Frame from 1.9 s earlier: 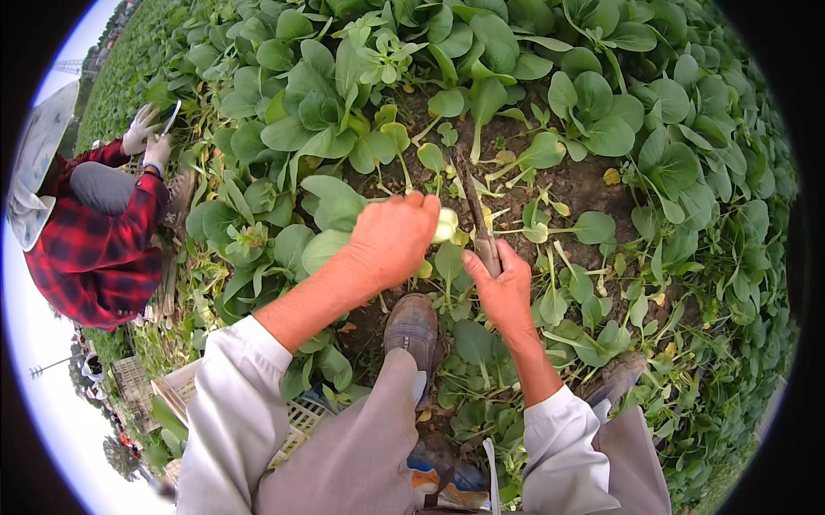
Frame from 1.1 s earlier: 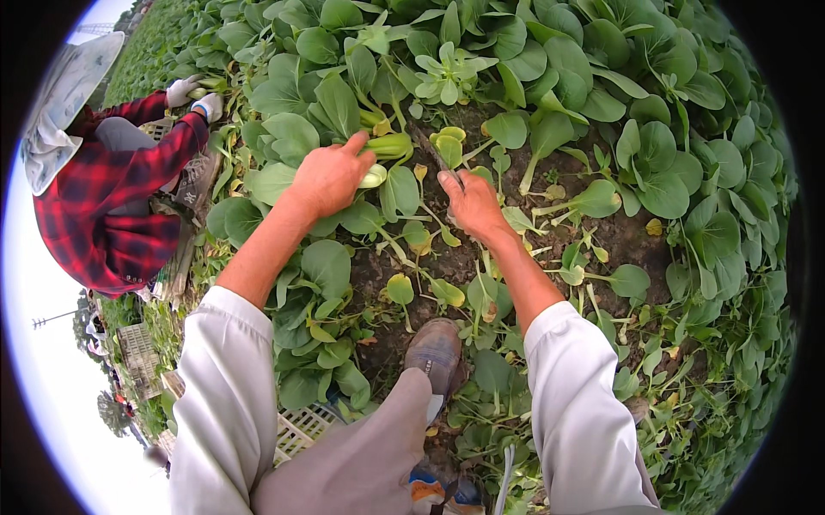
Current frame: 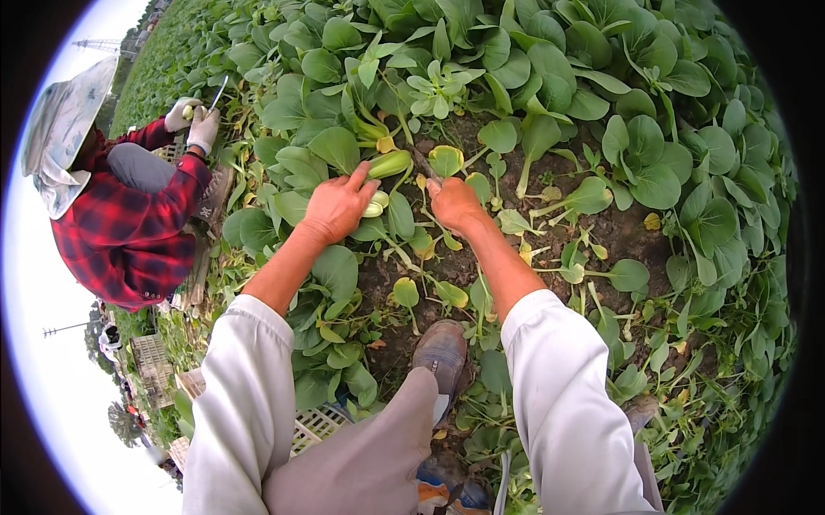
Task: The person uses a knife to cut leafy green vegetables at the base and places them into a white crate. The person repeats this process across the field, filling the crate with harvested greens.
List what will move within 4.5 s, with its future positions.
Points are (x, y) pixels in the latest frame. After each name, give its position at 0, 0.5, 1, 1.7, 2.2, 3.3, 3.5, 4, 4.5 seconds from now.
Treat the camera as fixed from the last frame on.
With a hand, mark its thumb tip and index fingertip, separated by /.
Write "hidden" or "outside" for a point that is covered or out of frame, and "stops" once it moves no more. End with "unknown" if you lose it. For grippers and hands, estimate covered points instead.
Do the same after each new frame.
curved harvesting knife: (427, 170) (518, 182) (544, 242) (621, 237) (350, 374) (706, 436) (718, 425) (730, 421) (696, 416)
bunch of bok choy: (335, 202) (365, 222) (427, 276) (471, 269) (382, 308) (227, 484) (257, 473) (271, 459) (265, 451)
left hand: (356, 201)/(372, 181) (371, 245)/(398, 218) (442, 321)/(476, 298) (499, 311)/(509, 255) (379, 445)/(342, 361) outside (256, 514)/(261, 514) (281, 504)/(276, 501) (285, 513)/(278, 502)
right hand: (431, 181)/(440, 194) (481, 230)/(504, 217) (550, 307)/(543, 279) (563, 315)/(580, 276) (419, 475)/(466, 423) (676, 464)/(673, 440) (690, 445)/(679, 435) (705, 436)/(691, 429) (675, 436)/(668, 425)

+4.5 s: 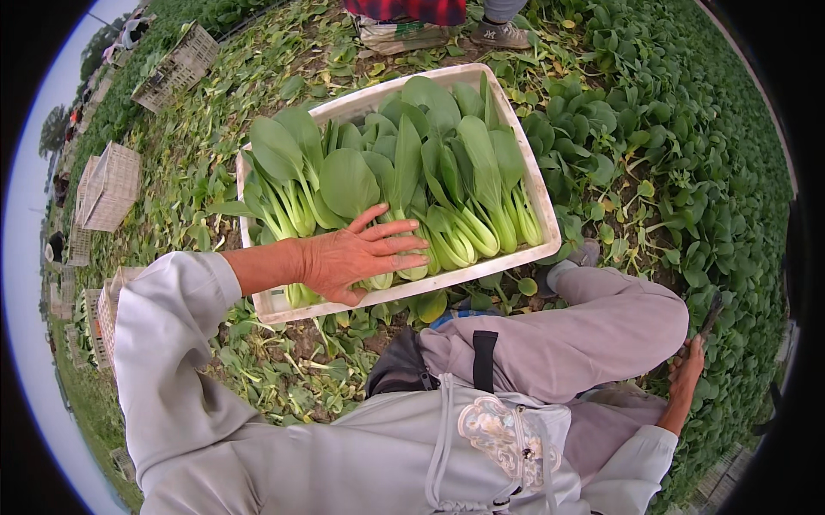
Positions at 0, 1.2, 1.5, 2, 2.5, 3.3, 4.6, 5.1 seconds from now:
curved harvesting knife: (706, 327) (668, 272) (636, 258) (598, 237) (570, 215) (560, 219) (671, 271) (656, 278)
bunch of bok choy: hidden hidden hidden hidden (545, 175) (541, 175) (653, 277) (639, 274)
left hand: (363, 288)/(421, 261) (419, 185)/(426, 161) (476, 116)/(477, 95) (645, 170)/(637, 176) (551, 190)/(560, 179) (537, 183)/(544, 177) (653, 286)/(658, 272) (649, 272)/(641, 282)
right hand: (698, 335)/(687, 342) (662, 291)/(653, 290) (633, 272)/(621, 275) (601, 248)/(594, 259) (573, 224)/(567, 233) (564, 231)/(559, 239) (658, 283)/(657, 282) (649, 294)/(655, 292)

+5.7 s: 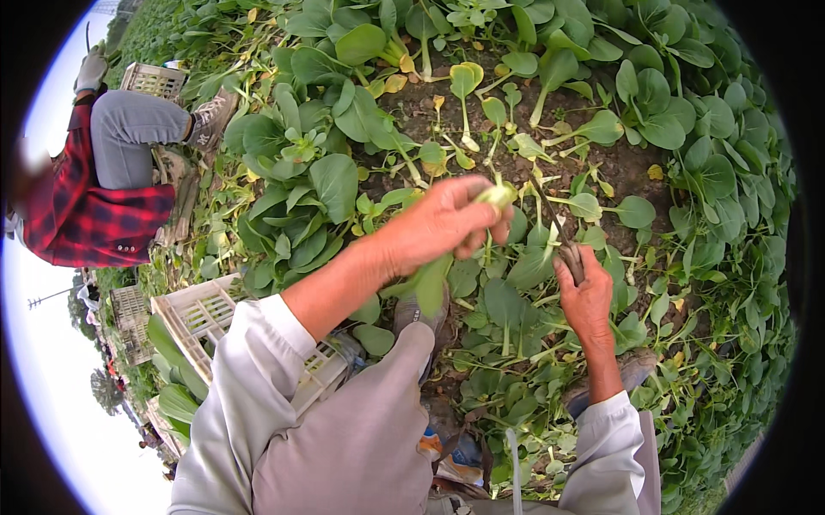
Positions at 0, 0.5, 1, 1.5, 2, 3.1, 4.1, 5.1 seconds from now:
curved harvesting knife: (556, 223) (406, 230) (392, 237) (391, 240) (512, 166) (704, 284) (434, 282) (385, 274)
bunch of bok choy: (454, 236) (304, 227) (298, 251) (301, 252) (398, 192) (561, 365) (220, 215) (327, 306)
left hand: (497, 207)/(502, 212) (334, 227)/(339, 201) (326, 241)/(324, 226) (326, 249)/(320, 229) (411, 207)/(423, 174) (574, 334)/(589, 287) (253, 170)/(241, 144) (334, 310)/(345, 279)
right hand: (554, 261)/(565, 253) (410, 251)/(422, 249) (385, 244)/(399, 243) (390, 254)/(404, 254) (486, 222)/(509, 208) (641, 351)/(647, 303) (449, 305)/(467, 297) (395, 282)/(415, 283)

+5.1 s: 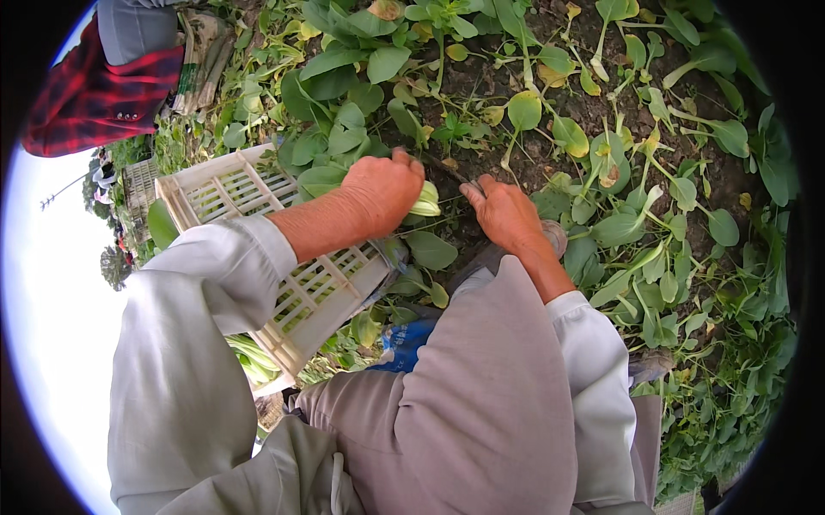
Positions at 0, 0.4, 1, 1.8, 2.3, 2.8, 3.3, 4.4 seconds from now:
curved harvesting knife: (455, 175) (449, 173) (454, 206) (664, 123) (648, 141) hidden hidden (787, 348)
bunch of bok choy: (380, 200) (357, 211) (349, 214) (571, 144) (556, 195) (476, 263) (143, 326) (249, 327)
left hand: (388, 206)/(408, 171) (367, 213)/(403, 186) (363, 220)/(382, 201) (570, 167)/(608, 112) (569, 217)/(590, 177) (521, 324)/(571, 174) (120, 436)/(65, 372) (260, 335)/(267, 346)
right hand: (467, 189)/(486, 195) (456, 188)/(478, 192) (465, 217)/(483, 219) (644, 190)/(648, 175) (644, 209)/(652, 191) (608, 296)/(653, 195) unknown

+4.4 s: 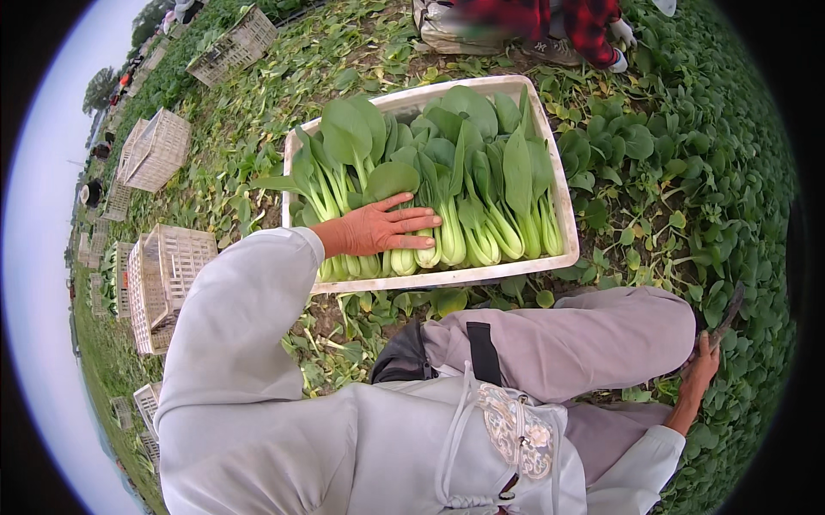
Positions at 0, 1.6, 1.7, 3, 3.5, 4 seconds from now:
curved harvesting knife: (722, 327) (581, 164) (575, 155) (690, 169) (691, 252) (659, 200)
bunch of bok choy: (406, 216) (509, 190) (509, 190) hidden hidden hidden
bunch of bok choy: hidden (683, 171) (683, 171) (683, 171) (683, 171) (664, 159)
left hand: (391, 234)/(433, 243) (561, 186)/(555, 171) (555, 184)/(546, 169) (675, 188)/(661, 180) (662, 194)/(665, 192) (646, 167)/(656, 163)
right hand: (706, 330)/(705, 333) (559, 367)/(551, 361) (543, 373)/(537, 367) (701, 246)/(689, 247) (683, 261)/(688, 267) (659, 204)/(648, 216)

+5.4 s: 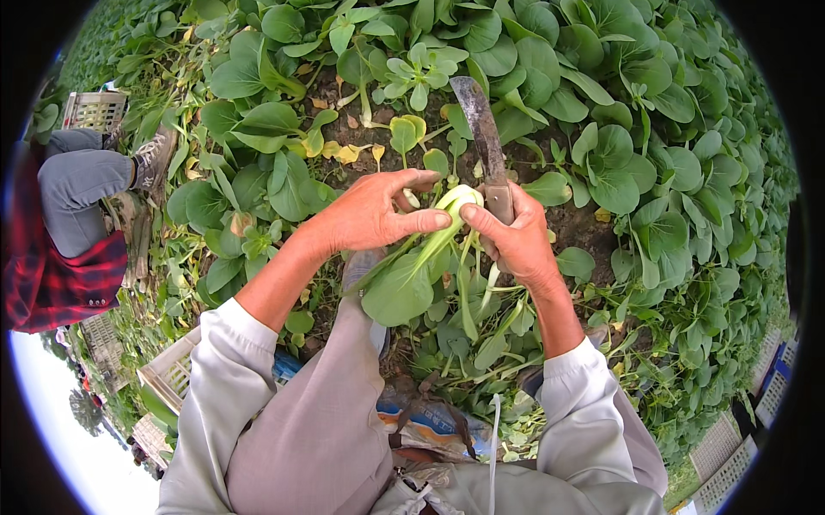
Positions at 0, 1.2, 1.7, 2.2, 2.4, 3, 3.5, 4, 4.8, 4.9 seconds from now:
curved harvesting knife: (490, 151) (338, 162) (336, 169) outside hidden (531, 131) (455, 137) (324, 161) (356, 153) (384, 124)
bunch of bok choy: (423, 247) (232, 199) (238, 200) (253, 178) (352, 163) (419, 221) (334, 261) (234, 192) (243, 203) (252, 205)
left hand: (443, 222)/(433, 175) (276, 201)/(282, 173) (276, 208)/(282, 180) (295, 197)/(307, 167) (353, 203)/(361, 167) (425, 230)/(430, 198) (415, 251)/(426, 161) (271, 189)/(270, 171) (291, 212)/(299, 177) (321, 223)/(332, 179)
right hand: (465, 209)/(474, 202) (345, 173)/(361, 179) (332, 175)/(350, 184) (489, 50)/(522, 56) unknown

